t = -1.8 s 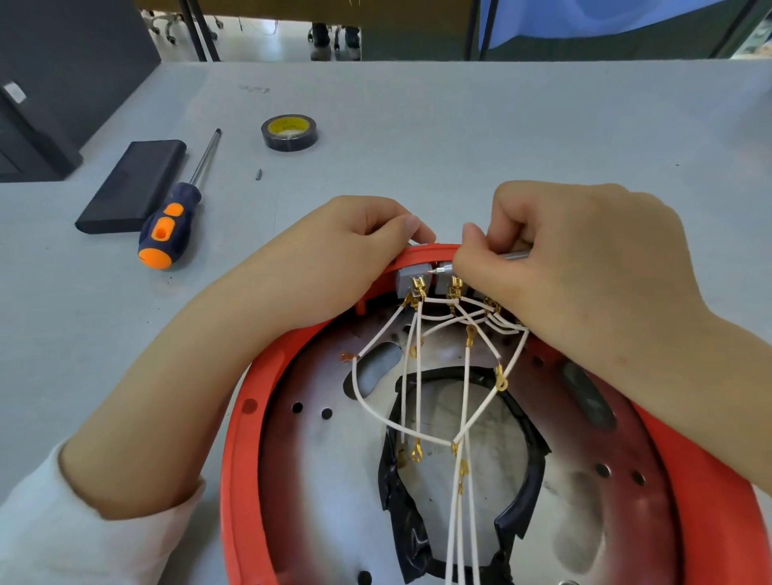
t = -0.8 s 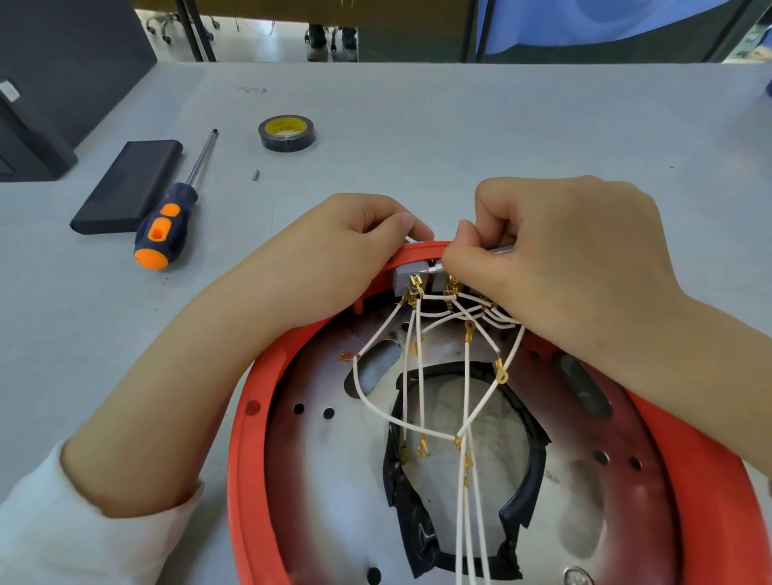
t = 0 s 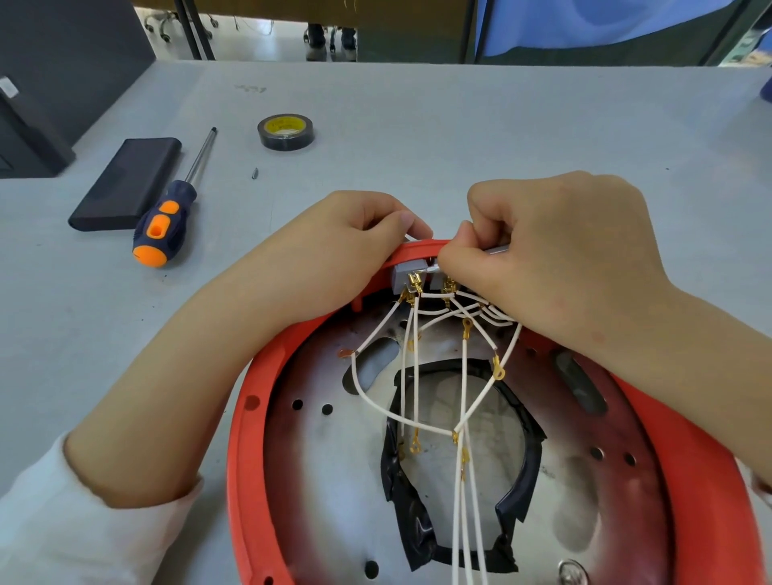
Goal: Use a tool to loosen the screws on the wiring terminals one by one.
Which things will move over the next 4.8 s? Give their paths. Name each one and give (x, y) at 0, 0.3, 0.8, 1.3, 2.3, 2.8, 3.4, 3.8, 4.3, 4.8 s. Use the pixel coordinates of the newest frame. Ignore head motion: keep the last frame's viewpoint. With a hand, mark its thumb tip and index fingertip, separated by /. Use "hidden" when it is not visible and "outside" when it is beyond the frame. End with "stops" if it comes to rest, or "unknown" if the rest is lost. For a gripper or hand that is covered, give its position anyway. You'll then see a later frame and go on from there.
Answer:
slim silver screwdriver: (492, 251) (435, 268) (452, 275) (441, 259) (460, 263) (459, 261) (450, 265) (452, 265) (455, 266) (462, 260)
round red appliance base with metal plate: (478, 462) (475, 463) (482, 463) (482, 463) (492, 453) stops
left hand: (415, 212)/(444, 240) (415, 209)/(446, 240) (417, 211)/(445, 242) (418, 210)/(443, 242) (432, 229)/(466, 246) (439, 230)/(472, 245) (444, 232)/(478, 245) (446, 232)/(474, 247) (451, 233)/(478, 246) (443, 228)/(473, 245)
right hand: (467, 236)/(509, 249) (458, 234)/(510, 246) (474, 237)/(535, 248) (463, 216)/(513, 239) (478, 225)/(528, 247) (485, 224)/(529, 249) (478, 225)/(530, 248) (482, 228)/(533, 249) (483, 227)/(540, 242) (488, 219)/(537, 241)

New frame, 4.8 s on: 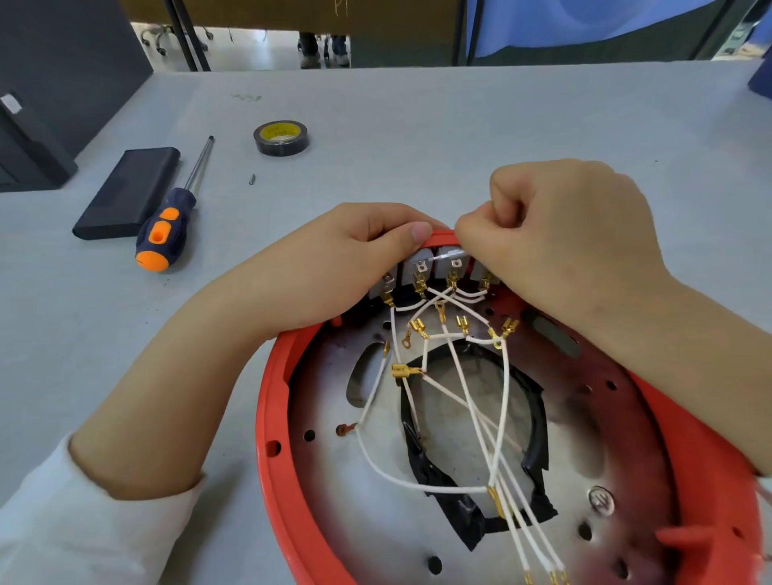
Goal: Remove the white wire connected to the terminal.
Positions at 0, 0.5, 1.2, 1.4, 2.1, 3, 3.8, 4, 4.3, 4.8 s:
slim silver screwdriver: (454, 255) (477, 178) (513, 219) (495, 132) (456, 147) (509, 148) (472, 145) (464, 145) (443, 155) (440, 162)
looped white wire with brass connectors: (437, 404) (437, 404) (435, 322) (444, 258) (432, 251) (437, 151) (403, 135) stops
round red appliance base with metal plate: (489, 440) (480, 434) (482, 434) (481, 434) (481, 434) (481, 434) (480, 424) (479, 427) (465, 415) (452, 405)
left hand: (434, 224)/(464, 239) (431, 229)/(456, 238) (432, 197)/(462, 225) (369, 74)/(454, 195) (406, 130)/(429, 181) (408, 194)/(408, 180) (424, 213)/(439, 227) (435, 232)/(443, 237) (421, 224)/(434, 227) (406, 219)/(423, 199)
right hand: (477, 214)/(525, 233) (497, 216)/(467, 226) (445, 264)/(472, 268) (465, 176)/(491, 192) (468, 168)/(462, 190) (456, 113)/(459, 123) (438, 155)/(439, 174) (471, 160)/(433, 144) (452, 174)/(432, 145) (444, 164)/(446, 154)

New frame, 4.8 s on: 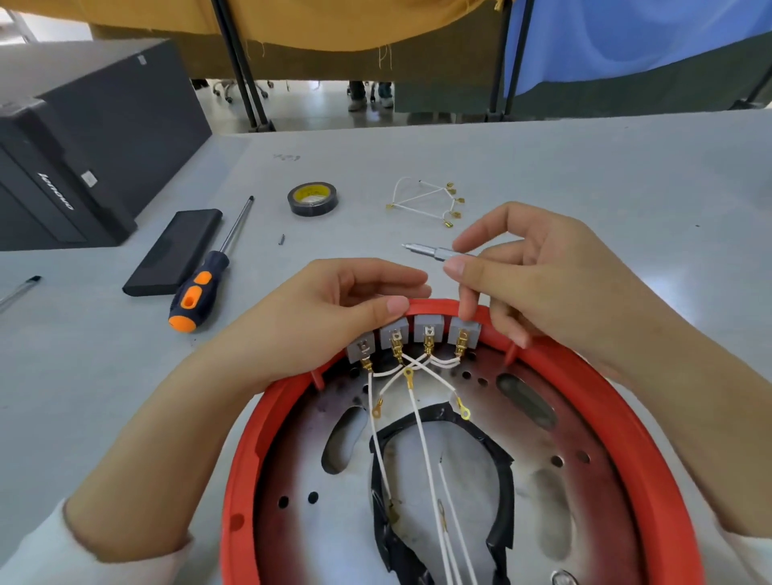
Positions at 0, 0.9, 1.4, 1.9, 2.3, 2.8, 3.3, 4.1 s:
slim silver screwdriver: (442, 255) (475, 302) (472, 296) (482, 294) (457, 276) (442, 295) (438, 305) (446, 297)
right hand: (445, 258)/(449, 246) (434, 302)/(448, 316) (427, 299)/(439, 309) (421, 295)/(446, 311) (383, 286)/(428, 301) (401, 243)/(418, 304) (401, 251)/(422, 304) (409, 240)/(426, 298)

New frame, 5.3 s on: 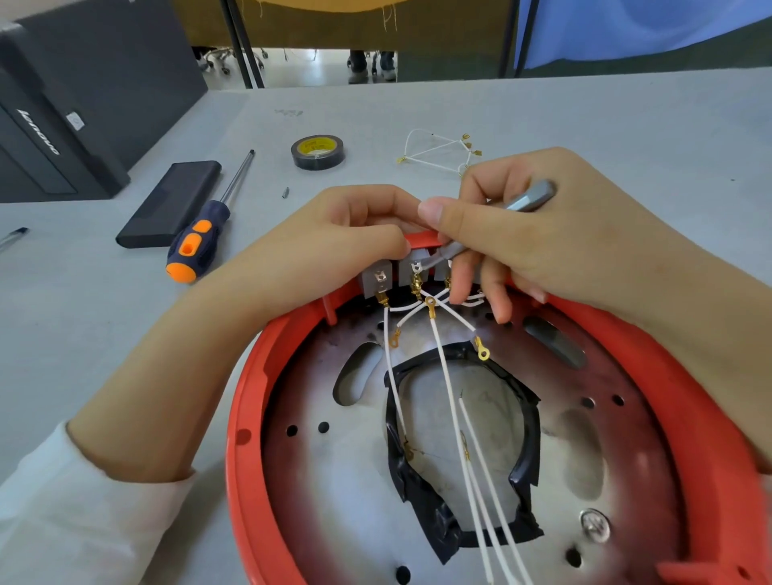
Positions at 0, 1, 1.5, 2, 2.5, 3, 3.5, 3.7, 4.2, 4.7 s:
slim silver screwdriver: (456, 248) (478, 233) (478, 235) (500, 220) (543, 169) (520, 190) (517, 191) (518, 214) (533, 201) (497, 219)
left hand: (407, 250)/(442, 231) (410, 246)/(443, 234) (407, 245)/(443, 235) (408, 245)/(441, 236) (441, 223)/(446, 228) (425, 221)/(430, 233) (422, 201)/(445, 190) (417, 218)/(445, 223) (418, 231)/(448, 232) (417, 232)/(446, 231)
right hand: (417, 204)/(464, 243) (427, 281)/(425, 271) (418, 273)/(415, 269) (424, 282)/(426, 270) (433, 222)/(453, 219) (405, 221)/(439, 227) (488, 134)/(501, 181) (473, 151)/(512, 220) (451, 205)/(505, 222) (488, 200)/(522, 216)

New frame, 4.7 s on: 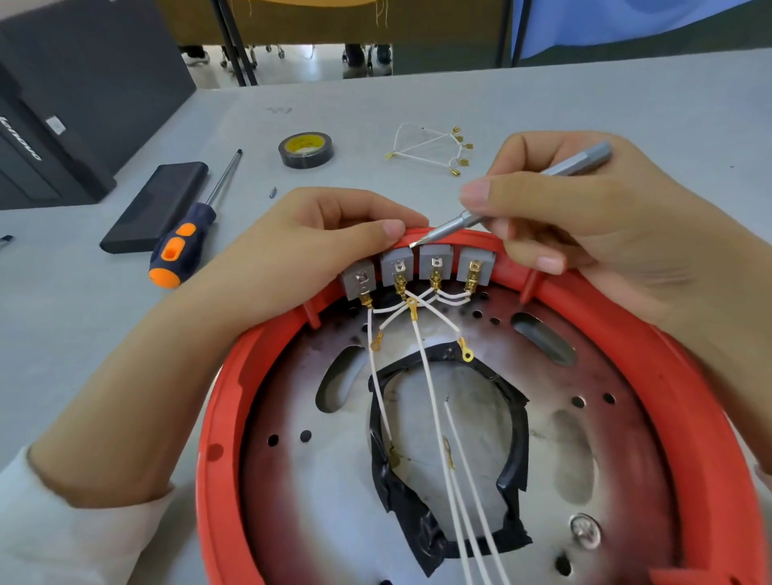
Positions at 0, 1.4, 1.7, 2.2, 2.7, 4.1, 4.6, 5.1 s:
slim silver screwdriver: (476, 216) (453, 242) (457, 236) (457, 239) (461, 234) stops
right hand: (466, 196)/(503, 212) (423, 207)/(480, 221) (429, 200)/(485, 216) (436, 205)/(486, 221) (441, 202)/(488, 214) (447, 213)/(493, 221) (443, 207)/(483, 219) (448, 210)/(493, 219)

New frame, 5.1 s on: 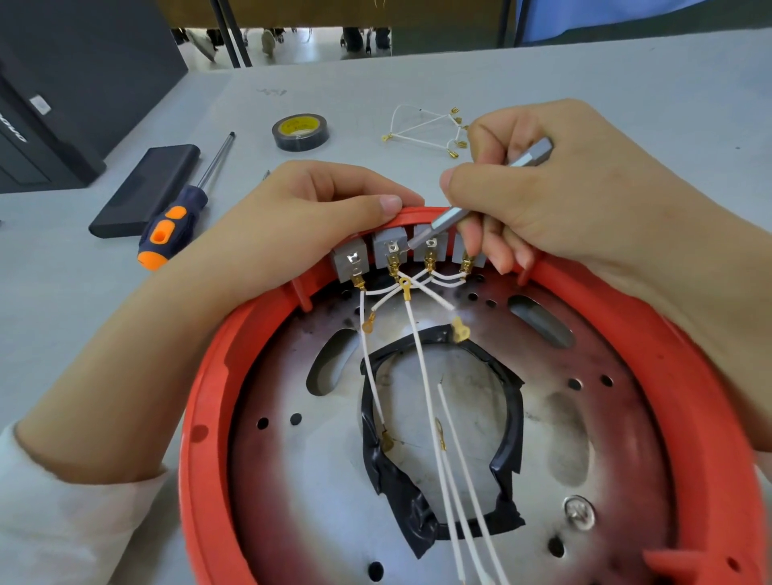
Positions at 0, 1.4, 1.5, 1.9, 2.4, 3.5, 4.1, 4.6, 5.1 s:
slim silver screwdriver: (458, 213) (497, 230) (496, 232) (493, 232) (492, 246) (488, 240) (482, 270) (468, 201) (424, 227)
right hand: (444, 189)/(490, 195) (462, 227)/(466, 237) (460, 233)/(462, 241) (459, 235)/(458, 243) (453, 244)/(453, 254) (452, 241)/(460, 246) (460, 249)/(459, 259) (432, 204)/(456, 216) (434, 183)/(485, 188)

